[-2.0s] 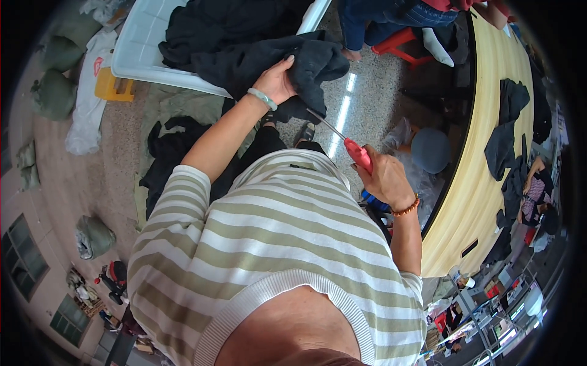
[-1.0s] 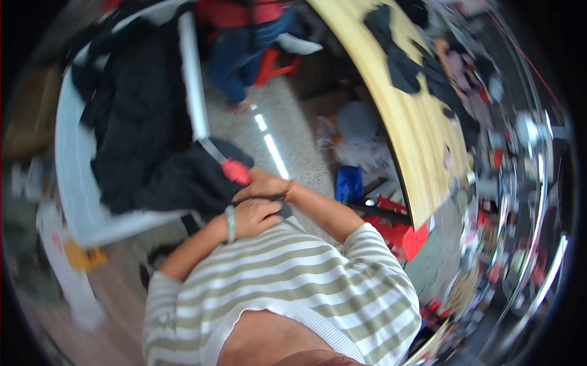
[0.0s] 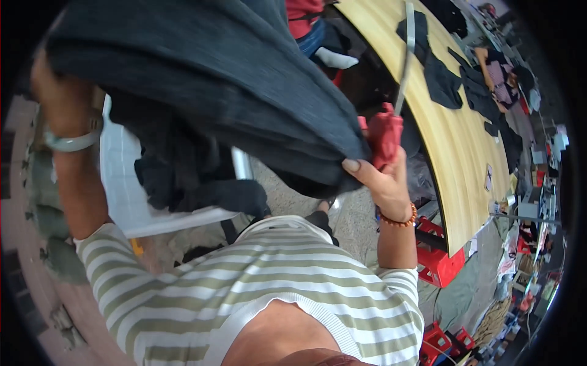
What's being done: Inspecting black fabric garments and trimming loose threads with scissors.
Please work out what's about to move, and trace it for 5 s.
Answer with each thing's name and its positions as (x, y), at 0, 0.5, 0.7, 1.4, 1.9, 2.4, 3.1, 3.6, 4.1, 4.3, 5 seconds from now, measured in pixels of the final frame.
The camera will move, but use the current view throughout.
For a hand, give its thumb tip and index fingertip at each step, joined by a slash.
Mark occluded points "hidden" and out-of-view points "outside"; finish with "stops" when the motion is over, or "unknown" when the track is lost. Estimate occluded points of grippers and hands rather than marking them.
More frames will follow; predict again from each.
red air blow gun with metal nozzle: (385, 133) (447, 182) (455, 212) (421, 164) (345, 152) (326, 155) (299, 176) (298, 171) (240, 158) (257, 159) (254, 131)
black fabric garment: (220, 87) (402, 66) (455, 85) (470, 123) stops
black fabric garment: hidden hidden hidden hidden (182, 132) (182, 132) (182, 132) (191, 111) (203, 140) (221, 150) (213, 143)
left hand: (88, 43)/(82, 28) (469, 1)/(473, 10) unknown
right hand: (346, 163)/(344, 140) (437, 183)/(432, 180) (446, 208)/(443, 205) (413, 171)/(409, 171) (347, 165)/(348, 166) (321, 169)/(327, 171) (293, 185)/(297, 186) (291, 179)/(295, 180) (238, 172)/(247, 167) (250, 176)/(257, 172) (241, 153)/(253, 150)

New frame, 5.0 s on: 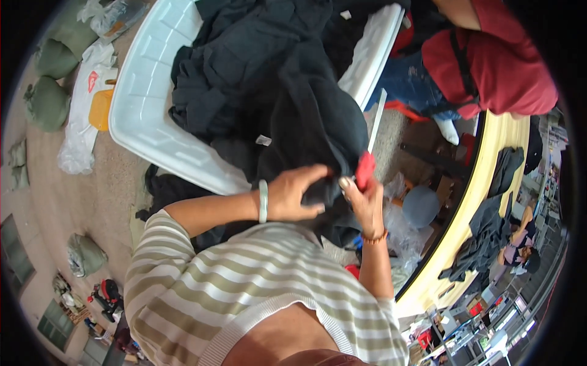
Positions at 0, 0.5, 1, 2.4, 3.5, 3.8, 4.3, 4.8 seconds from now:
red air blow gun with metal nozzle: (365, 168) (361, 208) (373, 232) (367, 184) (365, 213) (384, 239) (382, 269) (390, 244)
black fabric garment: (312, 133) (306, 188) (299, 178) (314, 184) (284, 173) (321, 180) (521, 221) (493, 224)
left hand: (320, 204)/(327, 164) (338, 178)/(332, 150) (338, 190)/(338, 159) (318, 102)/(312, 105) (268, 217)/(298, 175) (364, 217)/(372, 189) (505, 275)/(512, 262) (300, 134)/(298, 126)
right hand: (338, 181)/(347, 180) (345, 220)/(351, 223) (375, 238)/(382, 235) (366, 194)/(371, 185) (362, 225)/(366, 220) (379, 248)/(382, 244) (377, 272)/(380, 271) (387, 249)/(390, 242)

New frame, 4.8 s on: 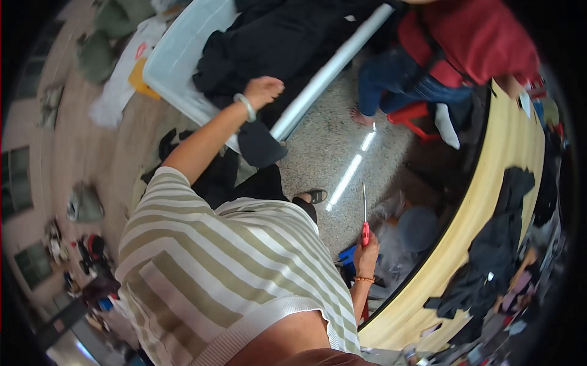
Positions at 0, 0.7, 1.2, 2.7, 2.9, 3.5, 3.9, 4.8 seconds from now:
red air blow gun with metal nozzle: (365, 233) (323, 159) (302, 134) (434, 120) (433, 117) (404, 68) (365, 123) (321, 188)
black fabric garment: (257, 119) (257, 134) (264, 120) (276, 85) (272, 87) (314, 102) (294, 105) (298, 117)
left hand: (282, 91)/(282, 87) (228, 110)/(244, 97) (249, 109)/(245, 108) (137, 7)/outside (135, 13)/(138, 2) (296, 158)/(302, 158) (289, 130)/(297, 130) (288, 131)/(291, 126)
right hand: (361, 239)/(365, 231) (307, 157)/(309, 167) (284, 144)/(297, 135) (403, 125)/(405, 127) (403, 122)/(404, 128) (373, 64)/(377, 75) (370, 136)/(378, 136) (326, 196)/(333, 190)

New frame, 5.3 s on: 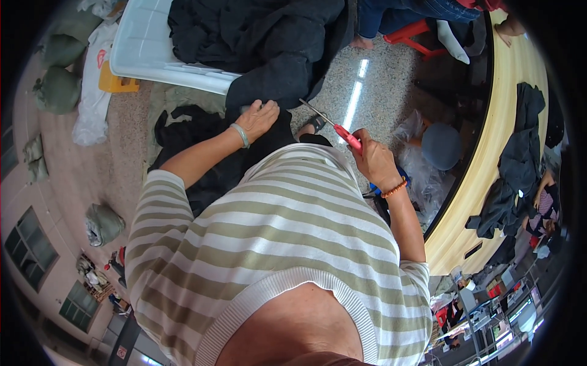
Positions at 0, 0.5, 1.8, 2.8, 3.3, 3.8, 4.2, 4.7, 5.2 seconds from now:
red air blow gun with metal nozzle: (348, 137) (355, 144) (354, 135) (355, 122) (356, 87) (332, 64) (298, 76) stops
black fabric garment: (289, 64) (291, 60) (303, 37) (315, 39) (311, 62) (300, 74) (307, 66) (306, 61) (302, 62)
left hand: (266, 119)/(279, 107) (252, 113)/(269, 104) (300, 91)/(303, 87) (288, 32)/(287, 26) (275, 43)/(280, 44) (261, 53)/(263, 49) (272, 74)/(275, 59) (269, 71)/(274, 60) (268, 69)/(271, 61)
right hand: (355, 147)/(358, 138) (360, 152)/(363, 144) (356, 144)/(362, 138) (350, 127)/(358, 122) (349, 89)/(359, 90) (324, 68)/(336, 69) (298, 83)/(306, 80) (299, 85)/(305, 80) (298, 87)/(303, 81)

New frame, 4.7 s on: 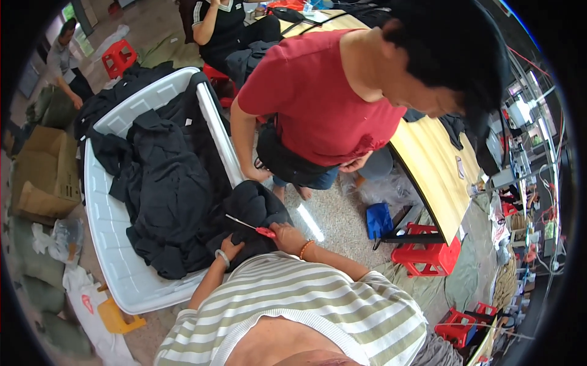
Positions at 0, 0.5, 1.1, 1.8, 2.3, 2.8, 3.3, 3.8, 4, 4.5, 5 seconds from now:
red air blow gun with metal nozzle: (266, 232) (269, 232) (267, 233) (294, 236) (319, 224) (374, 215) (376, 221) (337, 188) (304, 194) (290, 192) (273, 183)
black fabric garment: (252, 215) (251, 218) (243, 214) (244, 227) (244, 216) (375, 82) (425, 106) stops
black fabric garment: (163, 192) (163, 192) (163, 192) (163, 192) (163, 192) (163, 192) (163, 192) (163, 192) (163, 192) (170, 202) (175, 187)
left hand: (244, 244)/(238, 234) (242, 243)/(238, 236) (233, 239)/(230, 232) (231, 242)/(229, 234) (276, 198)/(277, 189) (449, 51)/(448, 47) (384, 142)/(380, 141) (253, 186)/(251, 186) (236, 195)/(237, 194) (213, 207)/(207, 204) (131, 184)/(132, 186)
right hand: (273, 236)/(273, 229) (274, 237)/(272, 231) (272, 239)/(270, 232) (294, 239)/(295, 237) (320, 229)/(320, 226) (373, 218)/(373, 213) (376, 224)/(376, 218) (335, 194)/(335, 191) (303, 197)/(301, 193) (285, 200)/(284, 198) (268, 190)/(269, 187)

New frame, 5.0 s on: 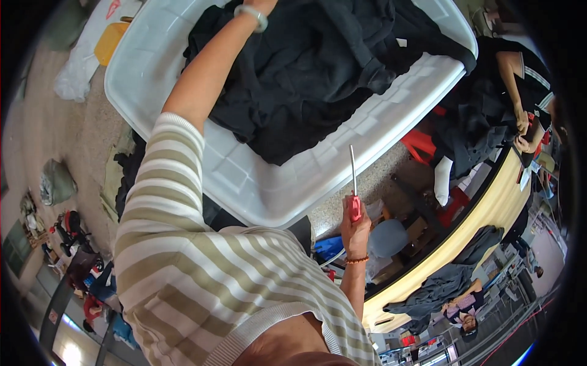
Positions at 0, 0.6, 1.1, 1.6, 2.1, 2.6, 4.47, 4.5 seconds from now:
red air blow gun with metal nozzle: (355, 208) (353, 208) (382, 188) (405, 182) (407, 190) (404, 189) (396, 171) (397, 171)
black fabric garment: (307, 50) (306, 48) (348, 47) (325, 26) (305, 45) (316, 46) stops
left hand: outside (329, 97)/(334, 73) outside unknown
right hand: (346, 205)/(349, 200) (346, 206)/(349, 199) (377, 188)/(378, 181) (401, 184)/(402, 176) (402, 191)/(403, 185) (399, 189)/(400, 184) (395, 173)/(393, 165) (396, 174)/(394, 165)

